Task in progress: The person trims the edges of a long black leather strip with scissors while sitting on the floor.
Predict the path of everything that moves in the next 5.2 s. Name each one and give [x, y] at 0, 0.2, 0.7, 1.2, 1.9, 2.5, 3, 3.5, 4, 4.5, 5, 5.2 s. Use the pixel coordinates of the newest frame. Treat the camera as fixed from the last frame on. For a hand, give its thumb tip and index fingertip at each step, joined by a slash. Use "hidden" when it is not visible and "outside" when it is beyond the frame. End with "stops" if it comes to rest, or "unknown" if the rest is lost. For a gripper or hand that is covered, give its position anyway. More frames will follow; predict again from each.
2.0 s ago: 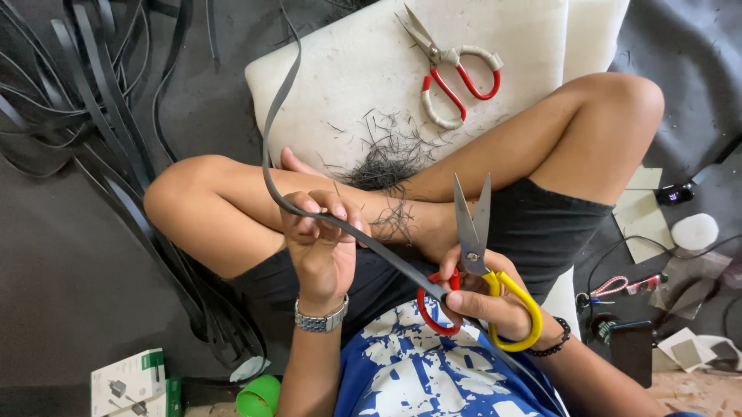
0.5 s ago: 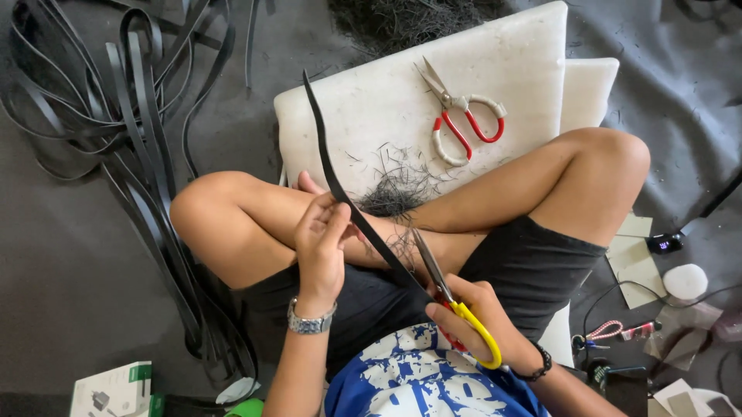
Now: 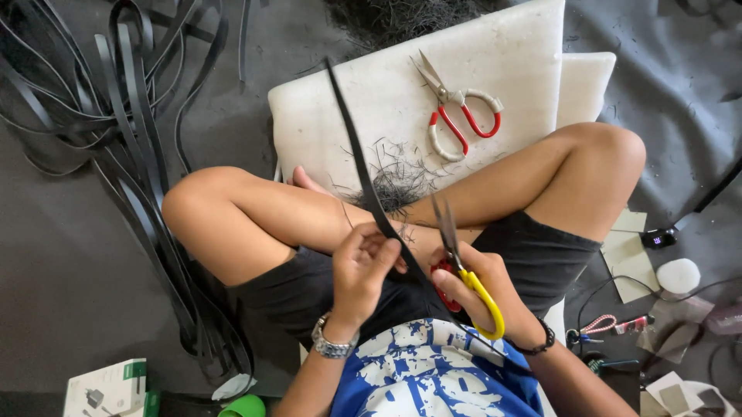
long black leather strip: [385, 227] [390, 231] [381, 251] [370, 231] [368, 228] [369, 226] [370, 228] stops
scissors with yellow and red handles: [458, 266] [445, 276] [468, 273] [428, 277] stops
left hand: [397, 242]/[393, 228] [401, 249]/[399, 233] [359, 224]/[363, 215] [382, 243]/[384, 238] [371, 238]/[379, 239] [384, 246]/[390, 249] [365, 232]/[368, 226] [376, 238]/[380, 236] [388, 245]/[390, 246] [372, 232]/[375, 228] [373, 235]/[376, 235] [372, 235]/[375, 235]
right hand: [436, 272]/[430, 271] [424, 285]/[425, 288] [442, 275]/[441, 276] [416, 283]/[419, 263] [419, 282]/[419, 265] [424, 276]/[425, 261] [424, 285]/[425, 275] [427, 284]/[428, 275] [424, 279]/[424, 268] [421, 284]/[424, 276] [427, 279]/[428, 277] [430, 279]/[429, 277]

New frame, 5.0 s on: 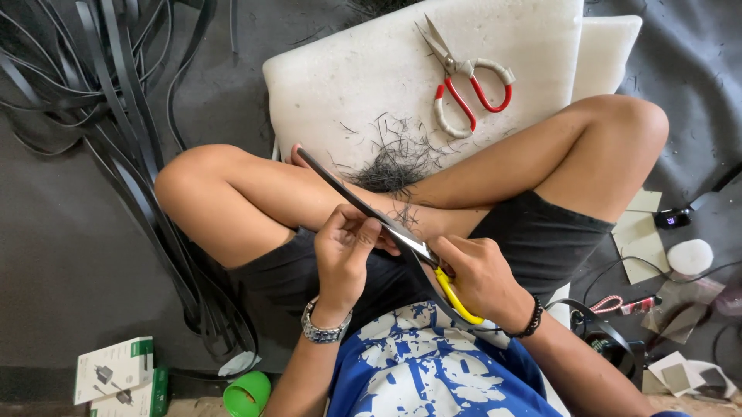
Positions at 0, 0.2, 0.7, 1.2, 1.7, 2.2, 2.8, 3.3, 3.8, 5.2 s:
long black leather strip: [373, 215] [374, 216] [401, 244] [409, 252] [407, 259] [406, 258] [416, 264] [420, 269] [418, 263] [475, 212]
scissors with yellow and red handles: [434, 262] [434, 262] [437, 260] [436, 257] [432, 264] [433, 265] [436, 260] [436, 259] [457, 253] [588, 195]
left hand: [374, 219]/[377, 219] [373, 219]/[376, 219] [383, 226]/[387, 228] [396, 235]/[398, 235] [361, 213]/[365, 210] [364, 217]/[368, 216] [389, 234]/[391, 232] [402, 242]/[404, 243] [396, 241]/[398, 240] [379, 201]/[353, 172]
right hand: [430, 265]/[431, 262] [433, 265]/[432, 262] [436, 260]/[434, 259] [433, 258]/[432, 256] [427, 266]/[432, 266] [428, 267]/[432, 264] [429, 265]/[433, 259] [429, 266]/[432, 257] [438, 249]/[460, 255] [583, 208]/[608, 186]

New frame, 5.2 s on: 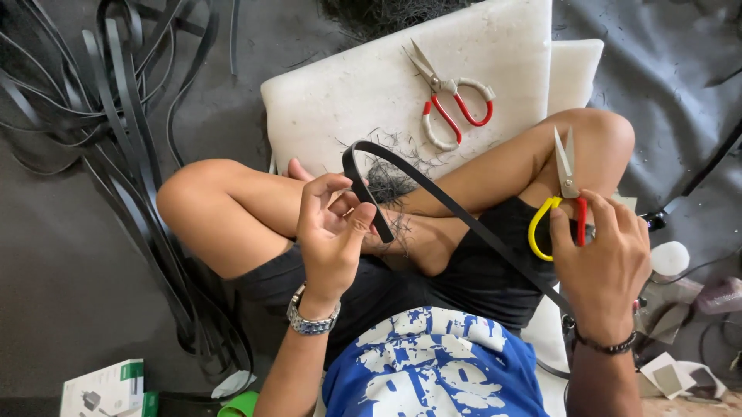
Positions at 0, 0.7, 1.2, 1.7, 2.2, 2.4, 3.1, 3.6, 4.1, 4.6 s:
long black leather strip: [464, 217] [471, 203] [329, 127] [230, 42] [328, 81] [334, 102] [310, 123] [308, 126] [314, 141] [313, 144]
scissors with yellow and red handles: [567, 199] [577, 199] [577, 199] [577, 199] [577, 199] [577, 199] [573, 201] [530, 238] [416, 274] [417, 274]
left hand: [373, 209]/[349, 182] [338, 159]/[330, 135] outside outside [365, 201]/[381, 203] [379, 218]/[386, 212] [363, 222]/[355, 191] [362, 230]/[353, 191] [372, 249]/[354, 206] [375, 252]/[355, 208]
right hand: [563, 212]/[585, 191] [423, 291]/[432, 299] [446, 326]/[459, 332] [428, 301]/[439, 308] [386, 222]/[385, 232] [393, 234]/[396, 237] [556, 233]/[598, 202] [493, 262]/[505, 237] [397, 287]/[407, 266] [400, 289]/[407, 265]

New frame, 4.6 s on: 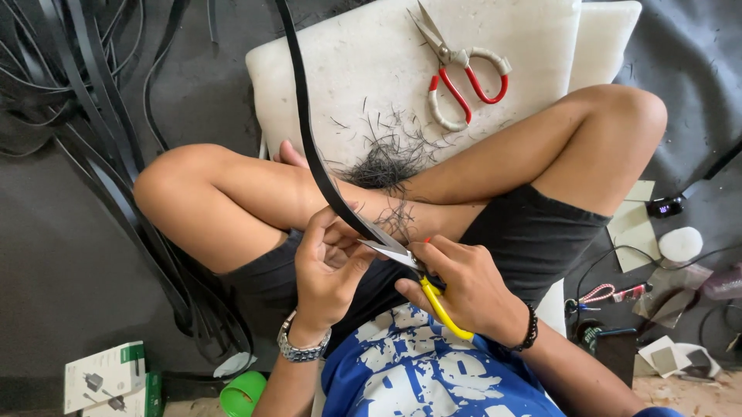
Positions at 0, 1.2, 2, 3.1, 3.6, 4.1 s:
long black leather strip: [306, 127] [312, 126] [320, 123] [311, 124] [322, 127] [327, 132]
left hand: [375, 246]/[354, 199] [380, 249]/[356, 201] [383, 250]/[364, 202] [365, 228]/[356, 209] [377, 239]/[368, 218] [380, 248]/[371, 229]
right hand: [401, 286]/[409, 258] [408, 284]/[412, 265] [414, 284]/[418, 272] [418, 287]/[420, 274] [423, 281]/[423, 274] [423, 283]/[419, 274]

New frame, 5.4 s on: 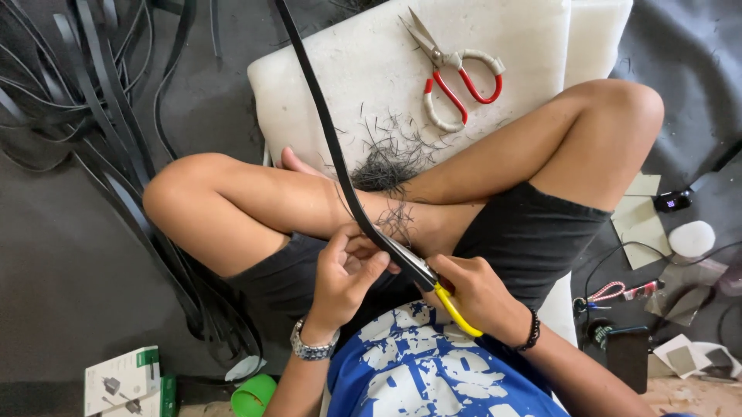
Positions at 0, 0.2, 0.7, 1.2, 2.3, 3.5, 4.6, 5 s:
long black leather strip: [328, 127] [324, 125] [331, 127] [308, 132] [322, 144] [338, 144] [323, 140] [322, 140]
scissors with yellow and red handles: [432, 279] [450, 275] [446, 283] [445, 286] [434, 283] stops
left hand: [386, 255]/[379, 230] [382, 252]/[371, 221] [373, 228]/[370, 194] [357, 226]/[346, 196] [369, 243]/[357, 215] [388, 256]/[377, 225] [370, 238]/[363, 225] [367, 241]/[361, 228]
right hand: [424, 289]/[423, 279] [431, 279]/[437, 283] [428, 287]/[431, 293] [430, 294]/[432, 286] [442, 287]/[429, 278] [435, 285]/[428, 280] [437, 285]/[432, 287] [436, 287]/[430, 287]

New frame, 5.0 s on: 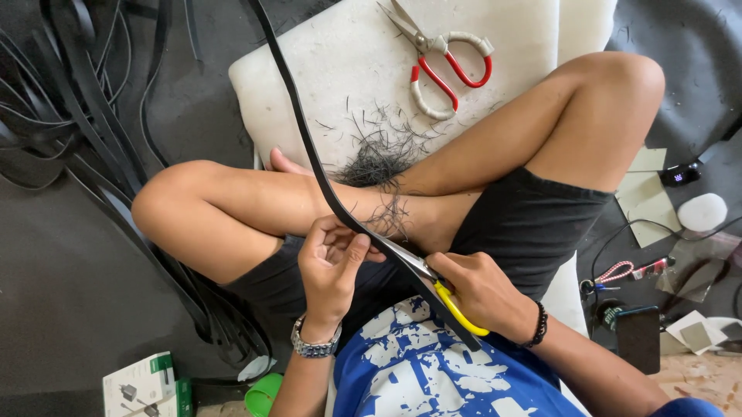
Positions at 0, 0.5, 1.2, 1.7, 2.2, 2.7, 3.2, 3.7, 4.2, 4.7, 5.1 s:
scissors with yellow and red handles: [434, 276] [432, 275] [433, 276] [434, 275] [433, 277] [432, 276] [432, 273] [430, 271] [450, 266] [491, 251] [433, 264]
left hand: [361, 236]/[354, 223] [371, 242]/[364, 230] [378, 250]/[371, 235] [355, 231]/[352, 218] [355, 236]/[351, 223] [366, 245]/[363, 231] [371, 249]/[369, 237] [383, 252]/[381, 244] [354, 227]/[351, 221] [346, 209]/[347, 197] [371, 235]/[364, 223]
right hand: [436, 277]/[429, 278] [430, 277]/[421, 275] [436, 276]/[426, 277] [431, 276]/[427, 276] [431, 278]/[426, 276] [424, 277]/[423, 274] [422, 276]/[425, 275] [422, 279]/[424, 275] [428, 273]/[431, 286] [469, 258]/[470, 275] [420, 274]/[426, 259]

